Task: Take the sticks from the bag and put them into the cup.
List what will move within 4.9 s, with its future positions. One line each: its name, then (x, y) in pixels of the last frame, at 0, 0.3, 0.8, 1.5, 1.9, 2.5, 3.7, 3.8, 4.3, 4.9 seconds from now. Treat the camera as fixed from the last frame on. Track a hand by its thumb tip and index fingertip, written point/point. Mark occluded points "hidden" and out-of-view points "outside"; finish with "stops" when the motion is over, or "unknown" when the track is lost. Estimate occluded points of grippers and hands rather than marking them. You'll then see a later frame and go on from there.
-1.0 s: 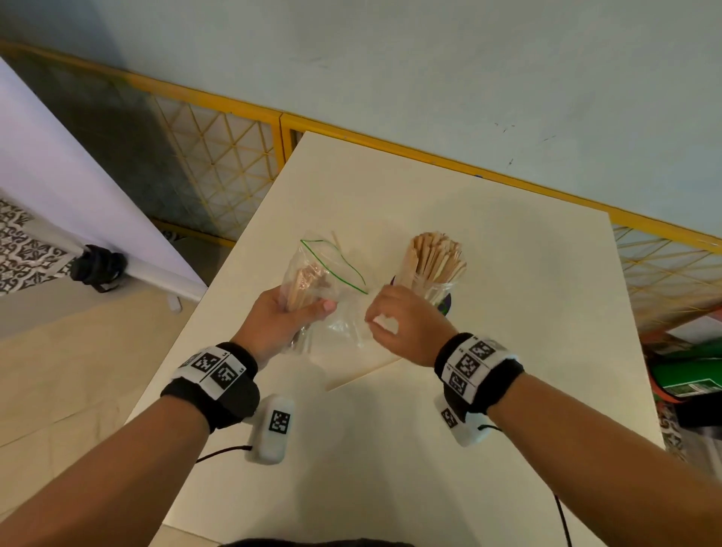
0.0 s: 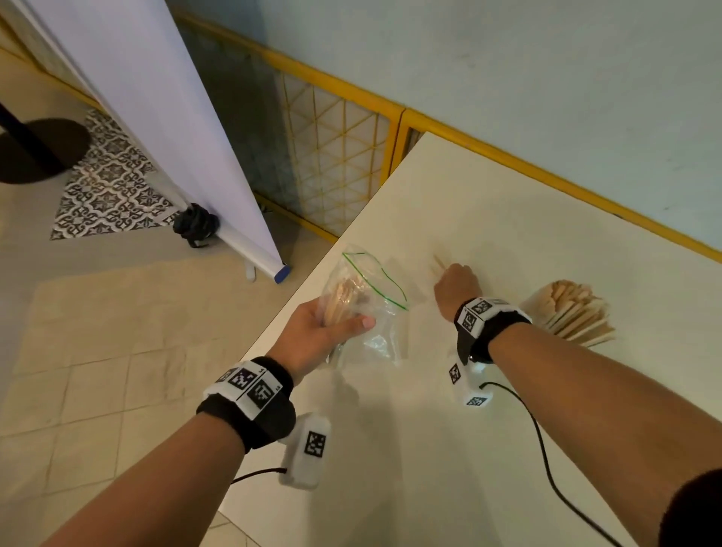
clear zip bag with green seal: (364, 307) (420, 316) (481, 334) (502, 309) (517, 326) (512, 322) (470, 321) (472, 320) (473, 310) (475, 311)
bundle of wooden sticks: (341, 302) (394, 308) (461, 322) (522, 288) (552, 283) (592, 267) (700, 260) (652, 281) (670, 283) (623, 288)
single wooden stick: (489, 312) (502, 258) hidden hidden hidden hidden hidden hidden hidden hidden
single wooden stick: (441, 265) (514, 217) (563, 299) hidden hidden hidden hidden hidden hidden hidden
left hand: (369, 320)/(367, 304) (427, 329)/(423, 312) (498, 361)/(501, 319) (506, 328)/(502, 330) (535, 331)/(509, 373) (554, 341)/(522, 343) (481, 329)/(471, 346) (486, 329)/(474, 344) (490, 320)/(480, 334) (492, 321)/(482, 339)
right hand: (446, 277)/(451, 276) (498, 228)/(478, 209) (507, 322)/(506, 303) (533, 259)/(548, 288) (515, 257)/(548, 291) (563, 239)/(554, 289) outside/(694, 235) (669, 229)/(641, 251) (674, 239)/(641, 272) (592, 264)/(594, 285)

